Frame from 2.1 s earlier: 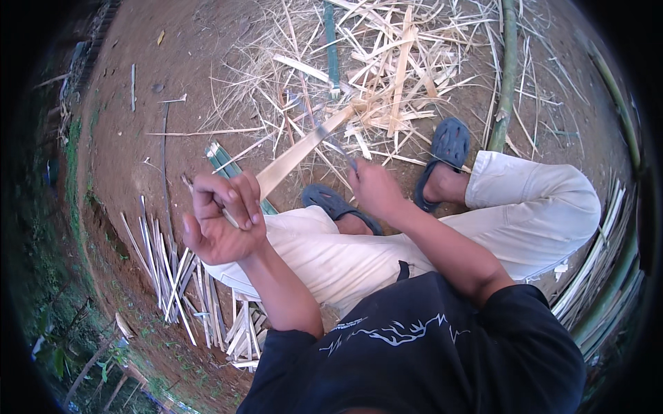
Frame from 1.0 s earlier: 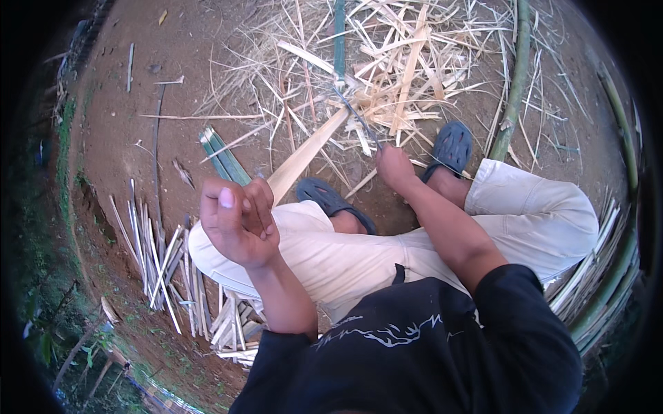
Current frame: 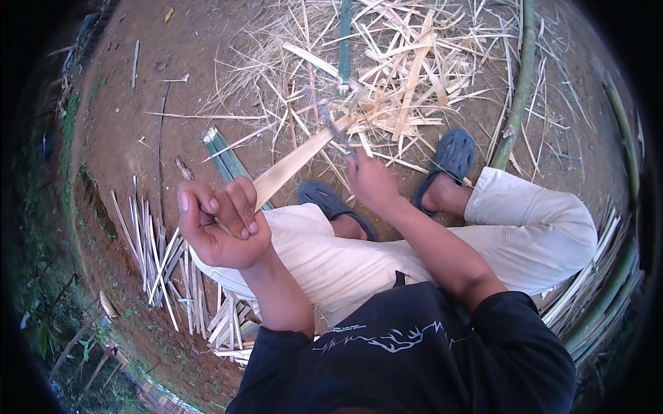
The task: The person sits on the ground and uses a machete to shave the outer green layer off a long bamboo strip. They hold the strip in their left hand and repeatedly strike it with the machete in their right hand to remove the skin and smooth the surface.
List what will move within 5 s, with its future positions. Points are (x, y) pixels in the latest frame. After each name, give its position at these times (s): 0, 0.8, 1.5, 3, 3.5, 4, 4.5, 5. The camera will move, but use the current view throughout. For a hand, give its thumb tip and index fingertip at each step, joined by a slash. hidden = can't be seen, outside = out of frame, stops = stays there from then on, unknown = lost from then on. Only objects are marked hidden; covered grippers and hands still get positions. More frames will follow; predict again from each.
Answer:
machete with reddish handle: (336, 132) (344, 138) (338, 141) (387, 113) (385, 110) (401, 112) (398, 104) (358, 115)
long pale bamboo strip: (292, 162) (272, 167) (273, 168) (247, 202) (240, 191) (245, 183) (244, 174) (231, 148)
left hand: (177, 195)/(208, 206) (162, 203)/(180, 209) (164, 204)/(182, 209) (40, 291)/(52, 306) (42, 304)/(58, 321) (40, 277)/(52, 291) (30, 269)/(38, 278) (58, 106)/(59, 130)
right hand: (351, 159)/(359, 157) (360, 169)/(369, 167) (362, 173)/(367, 173) (365, 132)/(366, 136) (359, 135)/(364, 131) (370, 130)/(377, 129) (384, 125)/(388, 113) (357, 165)/(355, 129)

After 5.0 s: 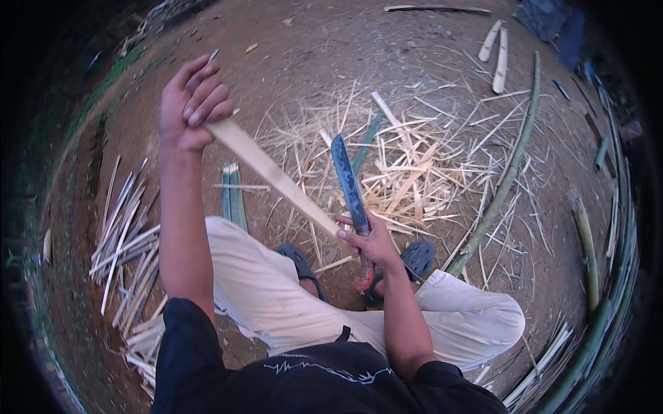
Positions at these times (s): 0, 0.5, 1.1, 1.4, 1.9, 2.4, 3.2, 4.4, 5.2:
machete with reddish handle: (353, 200) (349, 225) (315, 238) (344, 264) (255, 209) (271, 203) (308, 209) (298, 214) (340, 230)
long pale bamboo strip: (275, 176) (332, 208) (293, 233) (269, 218) (282, 207) (280, 204) (280, 205) (297, 190) (285, 195)
left hand: (205, 58)/(201, 74) (267, 163)/(272, 170) (222, 259)/(261, 263) (209, 175)/(241, 184) (204, 165)/(222, 162) (213, 159)/(229, 156) (222, 158)/(230, 159) (224, 149)/(257, 154) (209, 151)/(234, 160)
right hand: (340, 233)/(347, 210) (333, 238)/(338, 231) (309, 236)/(306, 245) (335, 274)/(335, 272) (290, 264)/(292, 243) (308, 254)/(307, 242) (321, 249)/(327, 249) (327, 243)/(330, 245) (343, 256)/(348, 260)

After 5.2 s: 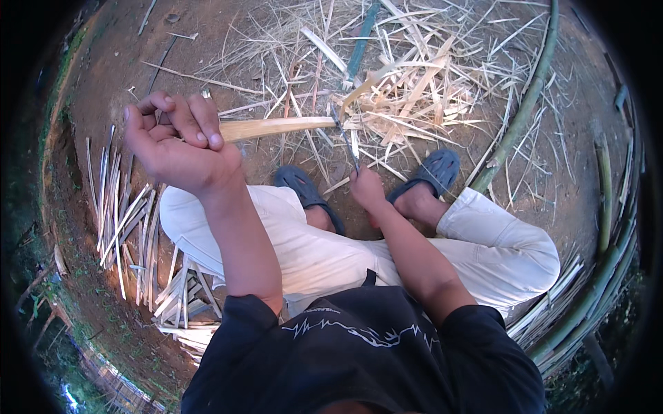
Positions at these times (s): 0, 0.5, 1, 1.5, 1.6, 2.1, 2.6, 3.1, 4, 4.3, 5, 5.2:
machete with reddish handle: (346, 140) (309, 136) (275, 137) (271, 130) (223, 144) (244, 132) (243, 110) (257, 114) (282, 130) (257, 130) (276, 128) (309, 125)
long pale bamboo strip: (264, 127) (205, 158) (194, 164) (202, 152) (210, 149) (198, 158) (200, 157) (213, 145) (221, 144) (215, 149) (218, 153) (223, 143)
left hand: (131, 107)/(169, 103) (102, 170)/(137, 169) (108, 162)/(141, 159) (110, 142)/(149, 143) (110, 147)/(153, 150) (95, 162)/(128, 116) (113, 116)/(115, 98) (128, 100)/(121, 80) (134, 92)/(135, 61) (123, 116)/(128, 81) (114, 111)/(127, 81) (118, 118)/(130, 84)
right hand: (354, 170)/(359, 173) (323, 168)/(333, 160) (302, 176)/(313, 169) (293, 177)/(304, 176) (271, 190)/(283, 184) (282, 184)/(292, 174) (280, 193)/(289, 180) (293, 174)/(303, 173) (304, 169)/(311, 166) (297, 177)/(305, 173) (306, 171)/(315, 172) (321, 160)/(330, 156)

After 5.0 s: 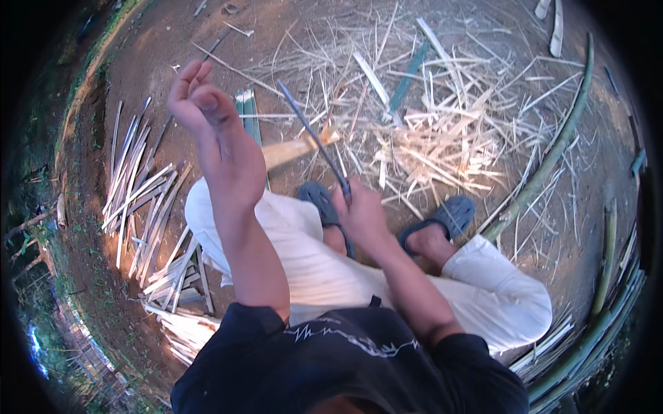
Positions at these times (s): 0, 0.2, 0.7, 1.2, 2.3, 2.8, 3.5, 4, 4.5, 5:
machete with reddish handle: (318, 143) (348, 147) (351, 152) (334, 133) (328, 131) (330, 134) (386, 167) (360, 155) (356, 145) (355, 156)
long pale bamboo strip: (283, 153) (290, 146) (286, 142) (284, 142) (298, 133) (289, 130) (348, 157) (355, 160) (352, 153) (335, 148)
left hand: (204, 77)/(203, 54) (207, 86)/(206, 58) (222, 81)/(214, 42) (237, 92)/(225, 52) (226, 75)/(286, 92) (216, 87)/(261, 121) (171, 151)/(257, 163) (281, 96)/(308, 141) (287, 83)/(307, 125) (260, 79)/(280, 114)
right hand: (338, 191)/(345, 193) (352, 183)/(360, 182) (361, 178)/(368, 180) (350, 174)/(357, 176) (345, 175)/(352, 178) (345, 180)/(352, 184) (383, 202)/(388, 213) (376, 197)/(383, 203) (361, 191)/(370, 194) (374, 198)/(379, 203)

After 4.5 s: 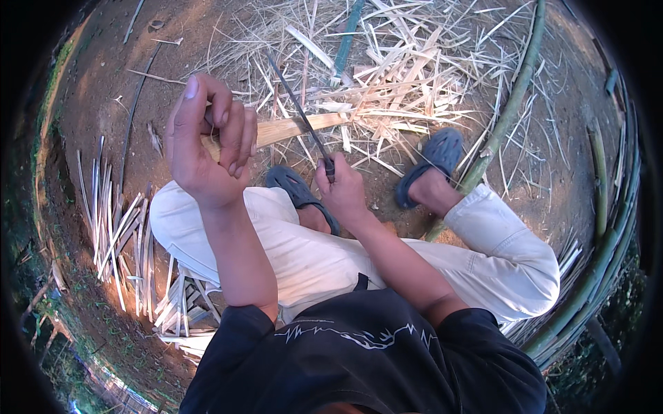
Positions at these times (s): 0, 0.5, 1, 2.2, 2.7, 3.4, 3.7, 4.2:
machete with reddish handle: (305, 119) (308, 130) (336, 136) (289, 128) (289, 140) (343, 127) (346, 131) (339, 119)
long pale bamboo strip: (276, 130) (260, 130) (268, 128) (261, 123) (257, 132) (256, 125) (262, 127) (264, 125)
left hand: (182, 85)/(218, 119) (161, 91)/(192, 118) (164, 88)/(190, 112) (149, 94)/(189, 90) (140, 112)/(178, 99) (137, 117)/(173, 101) (141, 114)/(182, 99) (142, 115)/(182, 103)
right hand: (323, 164)/(333, 164) (340, 167)/(347, 170) (351, 170)/(360, 170) (319, 176)/(327, 173) (332, 180)/(341, 177) (353, 168)/(360, 170) (350, 166)/(357, 169) (350, 156)/(357, 158)

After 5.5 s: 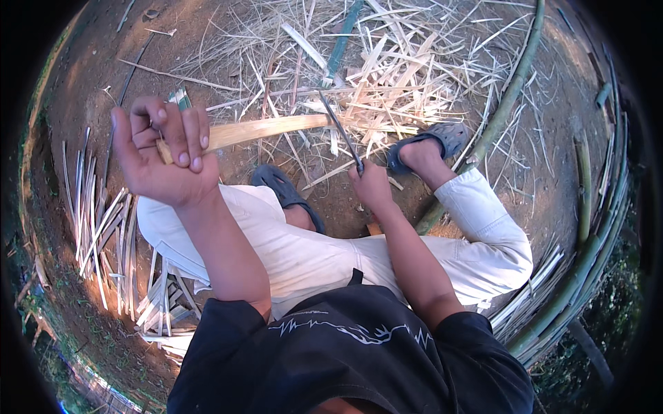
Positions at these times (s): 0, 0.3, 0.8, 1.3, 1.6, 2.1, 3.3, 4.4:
machete with reddish handle: (343, 135) (354, 142) (337, 130) (330, 135) (275, 128) (268, 131) (264, 167) (292, 163)
long pale bamboo strip: (249, 130) (256, 134) (263, 124) (247, 125) (254, 124) (274, 126) (324, 150) (337, 141)
left hand: (110, 118)/(157, 122) (99, 141)/(151, 144) (139, 101)/(184, 113) (126, 115)/(156, 116) (141, 99)/(179, 118) (158, 103)/(203, 127) (304, 231)/(319, 241) (299, 235)/(321, 243)
right hand: (355, 170)/(362, 172) (367, 171)/(373, 175) (343, 163)/(349, 165) (340, 173)/(347, 175) (305, 176)/(310, 170) (311, 172)/(317, 170) (323, 189)/(329, 178) (334, 187)/(343, 189)

